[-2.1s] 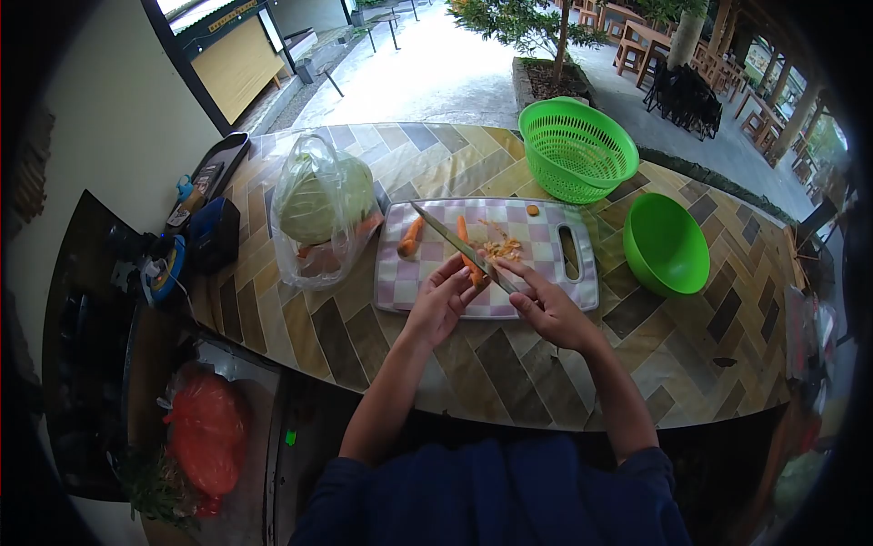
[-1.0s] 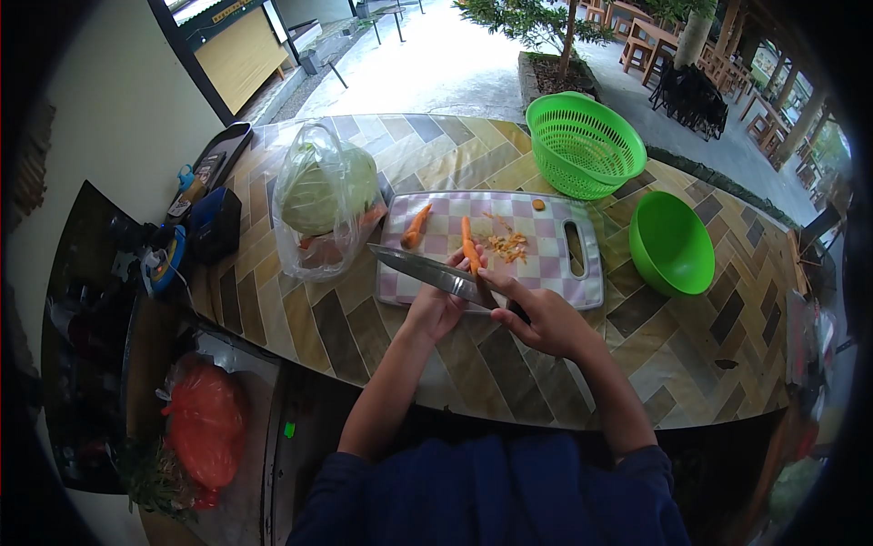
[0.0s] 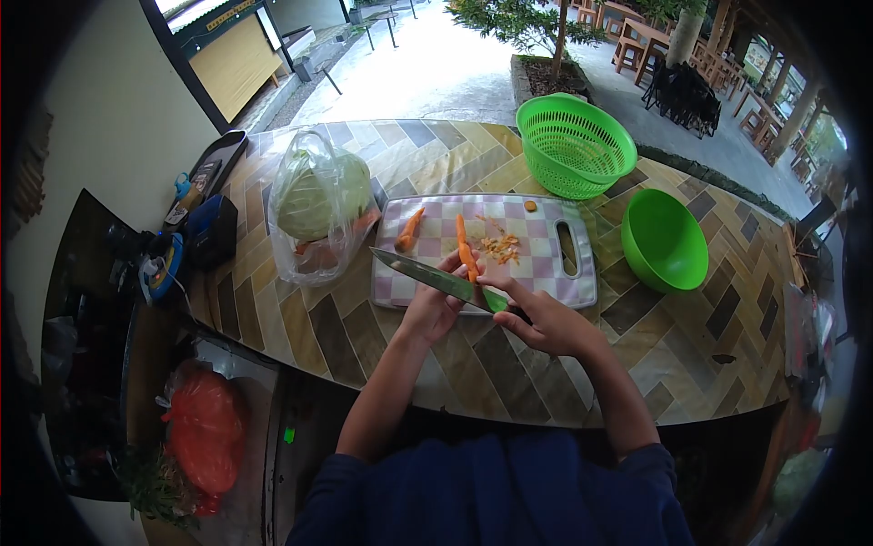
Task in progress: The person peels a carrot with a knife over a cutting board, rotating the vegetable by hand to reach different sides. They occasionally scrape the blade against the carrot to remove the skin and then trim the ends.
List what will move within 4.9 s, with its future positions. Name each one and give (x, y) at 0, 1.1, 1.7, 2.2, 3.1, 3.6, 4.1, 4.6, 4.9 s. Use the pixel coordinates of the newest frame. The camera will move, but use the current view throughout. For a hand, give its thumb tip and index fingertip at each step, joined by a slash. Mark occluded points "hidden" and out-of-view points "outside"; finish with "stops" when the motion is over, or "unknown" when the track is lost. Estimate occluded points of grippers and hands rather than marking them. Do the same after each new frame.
large kitchen knife: (456, 287) (456, 285) (454, 281) (455, 281) (458, 273) (457, 272) (458, 268) stops
left hand: (459, 265)/(469, 251) (459, 266)/(468, 249) (458, 267)/(469, 250) (460, 271)/(468, 251) (467, 274)/(476, 251) (468, 275)/(473, 248) (470, 276)/(476, 253) (467, 276)/(477, 260) (467, 279)/(478, 269)
right hand: (498, 317)/(486, 278) (499, 316)/(486, 277) (494, 312)/(485, 278) (498, 314)/(484, 275) (498, 308)/(490, 273) (496, 305)/(494, 271) (496, 304)/(491, 262) stops

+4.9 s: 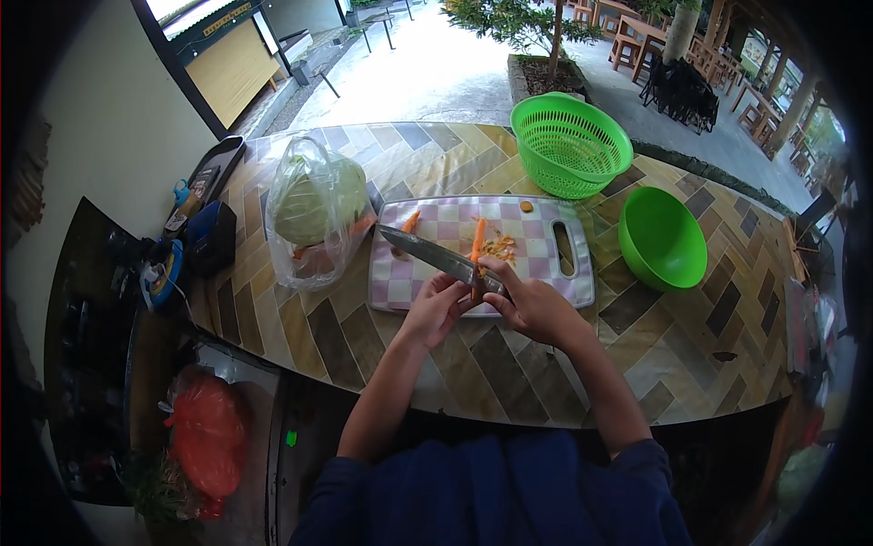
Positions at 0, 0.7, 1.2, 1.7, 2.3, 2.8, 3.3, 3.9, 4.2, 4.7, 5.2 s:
large kitchen knife: (454, 266) (453, 261) (463, 259) (467, 255) (464, 257) (496, 228) (490, 232) (460, 257) (443, 284) (446, 287) (451, 289)
long slender carrot: (476, 253) (477, 251) (485, 253) (488, 255) (487, 257) (478, 262) (463, 256) (455, 249) (454, 251) (457, 253) (461, 254)
left hand: (463, 281)/(473, 271) (464, 278)/(476, 271) (477, 279)/(483, 257) (480, 279)/(488, 261) (479, 279)/(488, 265) (467, 272)/(478, 256) (456, 267)/(465, 249) (450, 264)/(459, 248) (452, 261)/(461, 248) (455, 266)/(466, 253) (459, 270)/(468, 254)
right hand: (491, 302)/(488, 260) (490, 296)/(489, 256) (500, 297)/(494, 258) (502, 291)/(498, 254) (500, 294)/(496, 255) (517, 265)/(520, 240) (512, 267)/(513, 233) (496, 294)/(491, 251) (484, 314)/(478, 272) (487, 314)/(481, 281) (489, 313)/(481, 284)

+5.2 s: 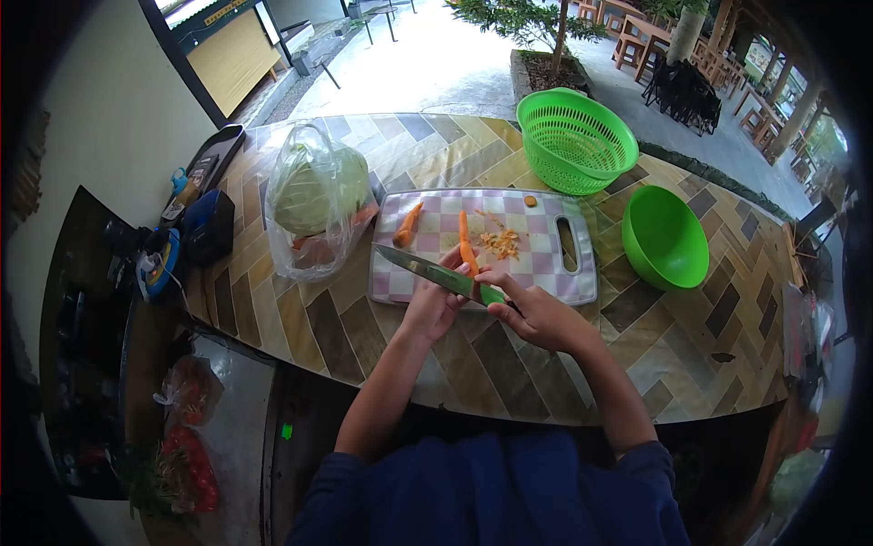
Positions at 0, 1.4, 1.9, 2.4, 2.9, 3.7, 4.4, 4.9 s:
large kitchen knife: (456, 283) (457, 279) (456, 271) (458, 275) (457, 271) (459, 268) stops
left hand: (463, 263)/(472, 247) (463, 263)/(477, 253) (462, 267)/(471, 253) (465, 268)/(475, 253) (465, 269)/(475, 254) (466, 272)/(478, 262) (467, 273)/(479, 266) (468, 270)/(472, 249)
right hand: (494, 308)/(486, 278) (497, 306)/(489, 273) (496, 303)/(488, 272) (497, 302)/(491, 269) (494, 304)/(493, 272) (497, 300)/(496, 269) (495, 295)/(494, 261) (496, 296)/(493, 257)

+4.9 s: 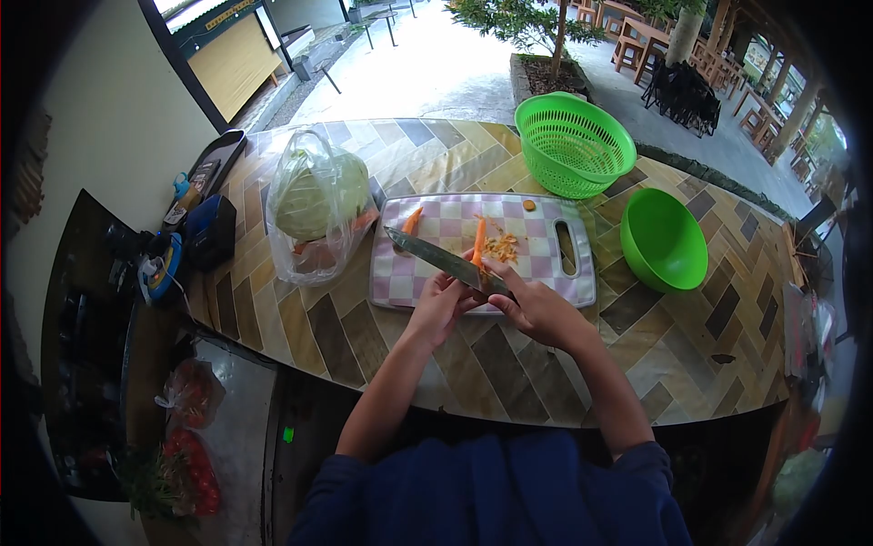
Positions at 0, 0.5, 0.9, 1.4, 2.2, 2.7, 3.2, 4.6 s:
large kitchen knife: (458, 268) (460, 270) (460, 269) (458, 262) (457, 255) (502, 229) (482, 243) (457, 285)
long slender carrot: (477, 253) (478, 251) (478, 254) (480, 253) (482, 251) (467, 254) (470, 258) (457, 252)
right hand: (494, 299)/(492, 261) (497, 301)/(493, 266) (496, 299)/(494, 264) (496, 295)/(493, 260) (494, 292)/(491, 260) (523, 262)/(526, 245) (516, 285)/(511, 255) (492, 313)/(487, 283)

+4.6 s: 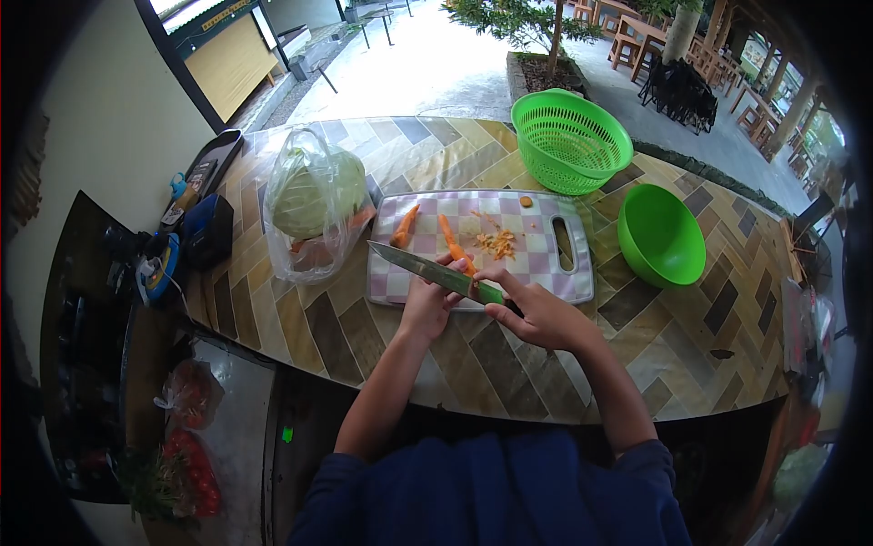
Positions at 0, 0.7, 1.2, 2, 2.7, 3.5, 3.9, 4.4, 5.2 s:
long slender carrot: (454, 248) (459, 249) (461, 249) (462, 248) (465, 250) (467, 250) stops

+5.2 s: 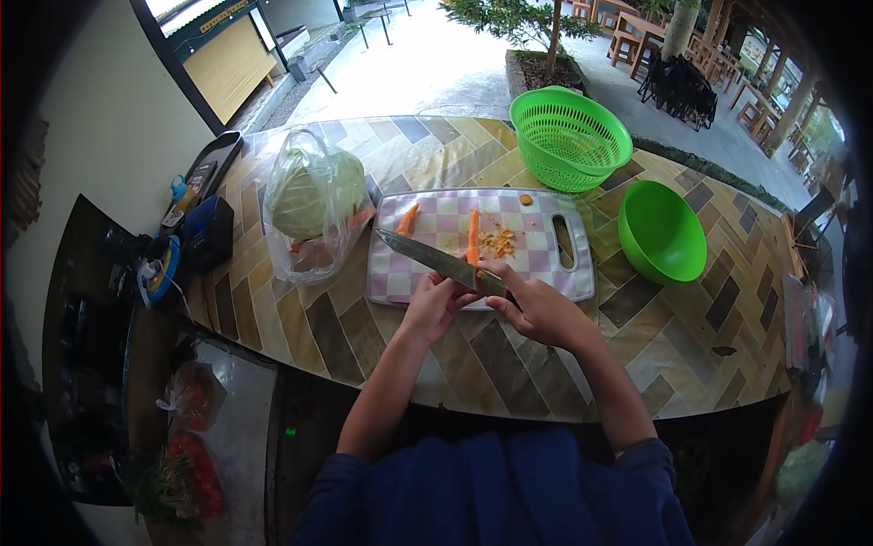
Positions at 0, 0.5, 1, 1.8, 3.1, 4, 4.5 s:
large kitchen knife: (454, 268) (456, 266) (457, 270) (460, 265) (462, 253) (461, 264) (475, 232)
right hand: (493, 303)/(489, 267) (494, 297)/(488, 261) (497, 301)/(490, 256) (500, 297)/(489, 257) (500, 290)/(495, 258) (503, 297)/(491, 260) (510, 277)/(506, 242)

